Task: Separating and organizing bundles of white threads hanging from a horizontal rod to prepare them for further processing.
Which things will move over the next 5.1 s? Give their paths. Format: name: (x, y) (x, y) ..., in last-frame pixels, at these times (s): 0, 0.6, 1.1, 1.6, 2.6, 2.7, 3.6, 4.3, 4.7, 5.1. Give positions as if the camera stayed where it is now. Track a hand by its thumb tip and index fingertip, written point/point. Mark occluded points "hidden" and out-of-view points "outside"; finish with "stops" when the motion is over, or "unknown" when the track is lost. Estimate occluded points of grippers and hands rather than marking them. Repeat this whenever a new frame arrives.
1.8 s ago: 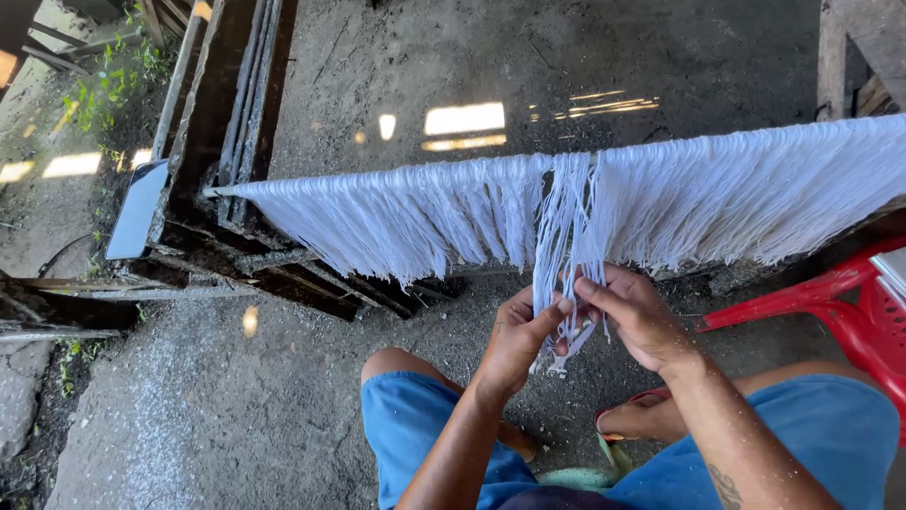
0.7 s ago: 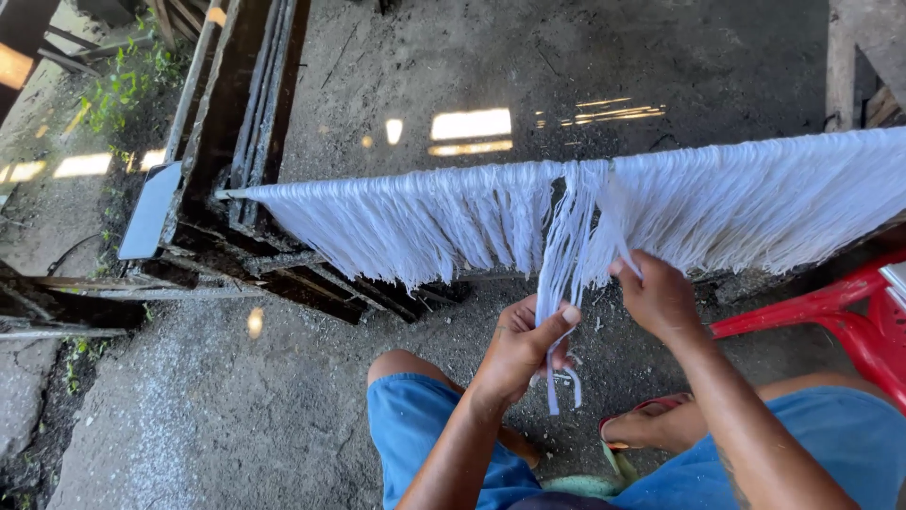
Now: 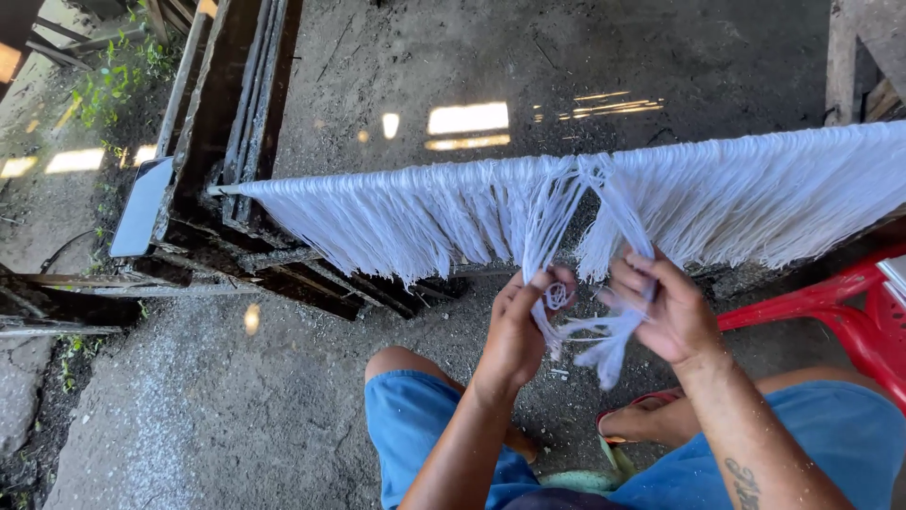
left hand: (547, 272)/(560, 271) (558, 298)/(559, 305) (550, 284)/(551, 290) (555, 312)/(570, 328) (551, 286)/(546, 290) (562, 288)/(553, 282) (560, 311)/(557, 316) (550, 311)/(548, 317) (555, 335)/(552, 341) (552, 315)/(555, 323)
right hand: (633, 258)/(635, 264) (559, 275)/(563, 284) (583, 279)/(583, 283) (596, 268)/(576, 273) (574, 276)/(578, 286) (569, 288)/(573, 293) (577, 301)/(577, 300) (577, 297)/(577, 297) (605, 262)/(599, 260) (543, 299)/(546, 300)

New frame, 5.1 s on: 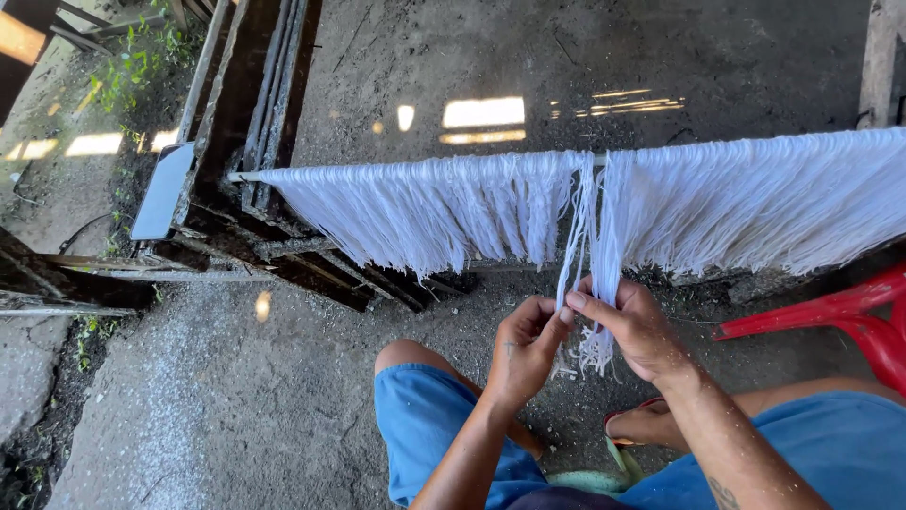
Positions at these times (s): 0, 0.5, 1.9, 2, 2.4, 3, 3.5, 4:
left hand: (570, 313)/(572, 322) (576, 328)/(569, 330) (538, 315)/(538, 319) (524, 310)/(524, 314) (555, 327)/(558, 330) (557, 334)/(557, 346) (552, 349)/(555, 353) (549, 352)/(549, 358)
right hand: (561, 297)/(564, 297) (568, 314)/(570, 317) (593, 306)/(590, 305) (598, 303)/(600, 306) (577, 306)/(577, 323) (560, 314)/(561, 323) (561, 345)/(560, 347) (612, 306)/(596, 310)

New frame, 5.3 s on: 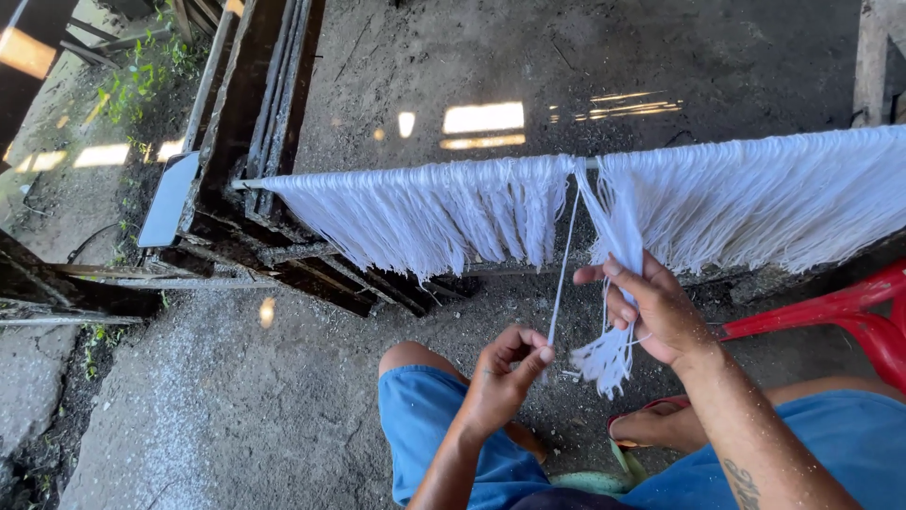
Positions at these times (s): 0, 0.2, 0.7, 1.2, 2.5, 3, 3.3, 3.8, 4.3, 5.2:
white thread bundle: (617, 252) (622, 257) (605, 213) (605, 213) (553, 226) (547, 240) (544, 261) (526, 234) (585, 202) (585, 202)
white thread bundle: hidden hidden hidden hidden (633, 214) (618, 202) (642, 195) (644, 241) (587, 254) (631, 242)
left hand: (550, 351)/(546, 355) (614, 391)/(603, 393) (545, 226)/(539, 198) (539, 192)/(539, 163) (606, 256)/(567, 250) (584, 293)/(579, 289) (603, 293)/(597, 286) (553, 285)/(541, 287) (579, 282)/(587, 289) (579, 273)/(581, 275)
right hand: (607, 266)/(605, 262) (616, 294)/(601, 305) (601, 277)/(600, 268) (625, 190)/(643, 168) (591, 261)/(586, 283) (583, 225)/(599, 252) (623, 190)/(634, 201) (613, 296)/(604, 320) (594, 320)/(580, 317) (668, 268)/(636, 270)

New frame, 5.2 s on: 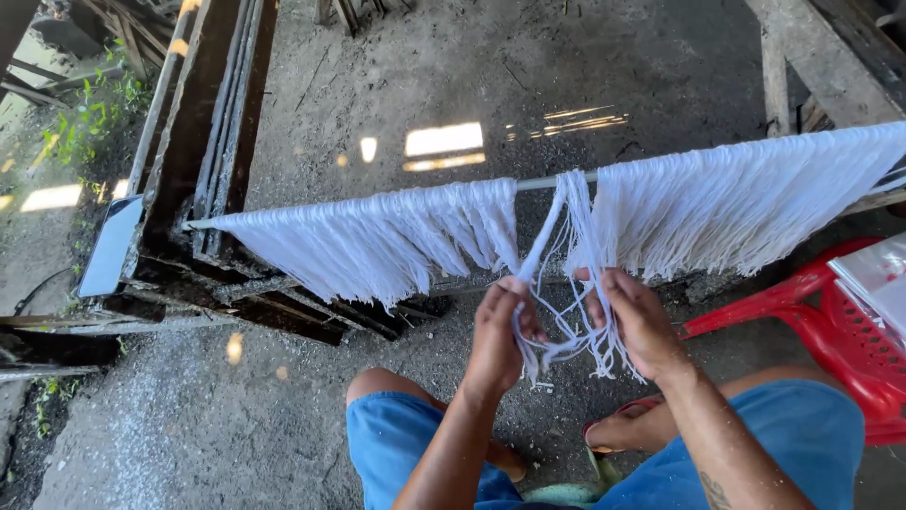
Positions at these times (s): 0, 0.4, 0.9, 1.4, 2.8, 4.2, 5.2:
white thread bundle: (569, 255) (560, 251) (558, 251) (563, 255) (559, 250) (539, 263) (530, 263)
left hand: (522, 288)/(526, 290) (543, 306)/(561, 325) (569, 291)/(558, 290) (576, 301)/(573, 307) (568, 302)/(555, 302) (547, 321)/(553, 327) (517, 323)/(519, 330)
right hand: (605, 276)/(579, 280) (562, 295)/(565, 319) (552, 326)/(553, 341) (580, 296)/(579, 292) (579, 311)/(585, 310) (625, 303)/(630, 300) (598, 312)/(592, 311)

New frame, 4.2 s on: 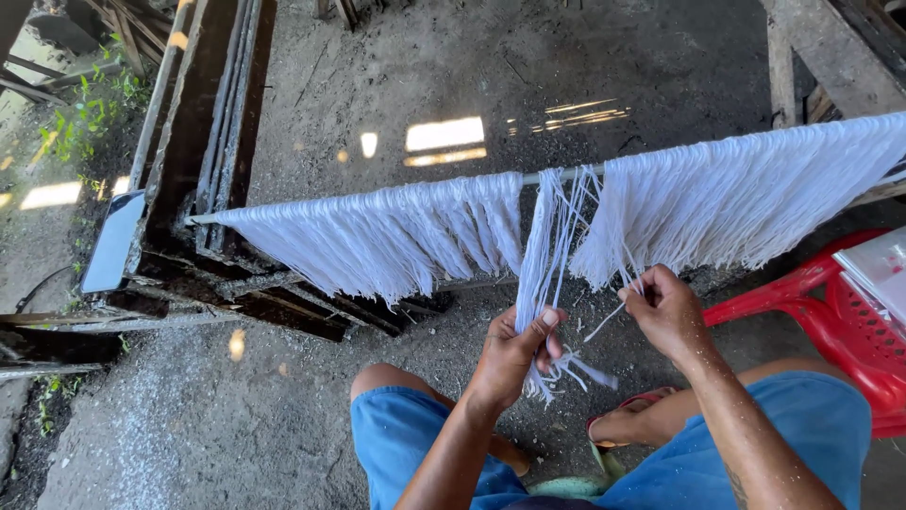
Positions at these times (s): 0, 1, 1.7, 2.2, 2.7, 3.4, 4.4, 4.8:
left hand: (554, 312)/(560, 318) (524, 315)/(526, 322) (551, 336)/(552, 351) (570, 329)/(557, 337) (498, 290)/(504, 293) (560, 300)/(567, 307) (529, 292)/(528, 308) (493, 302)/(503, 316)
right hand: (631, 295)/(637, 292) (605, 303)/(599, 303) (574, 316)/(560, 318) (549, 283)/(549, 284) (573, 286)/(573, 293) (555, 319)/(558, 321) (554, 291)/(555, 297) (615, 270)/(616, 268)

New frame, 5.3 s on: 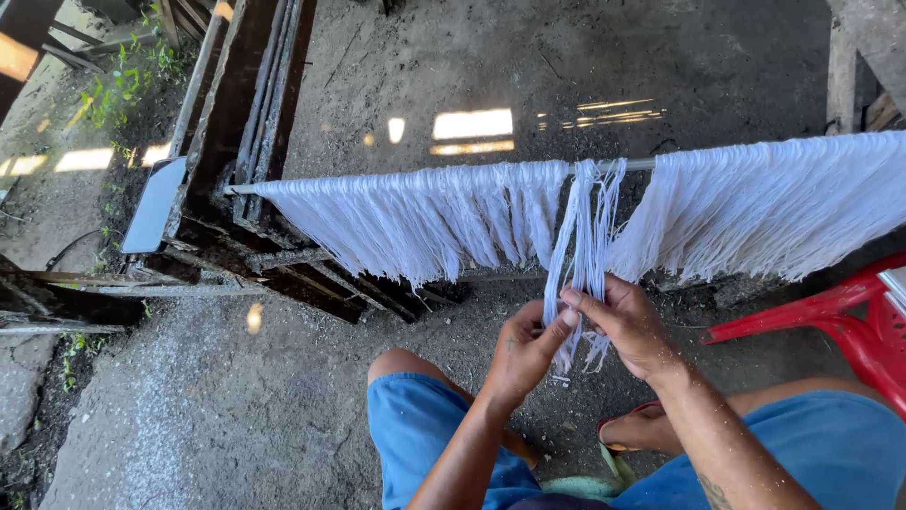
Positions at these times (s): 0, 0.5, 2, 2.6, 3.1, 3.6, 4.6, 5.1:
white thread bundle: (585, 248) (591, 247) (589, 244) (601, 231) (592, 247) (614, 248) (596, 250) hidden
left hand: (584, 311)/(577, 318) (541, 298)/(558, 315) (580, 312)/(576, 318) (593, 256)/(595, 261) (564, 333)/(575, 343) (503, 303)/(507, 311) (542, 299)/(548, 306) unknown
right hand: (562, 291)/(562, 296) (577, 299)/(577, 306) (577, 305)/(579, 304) (586, 272)/(588, 268) (593, 285)/(576, 287) (627, 295)/(622, 308) (604, 312)/(606, 310) unknown

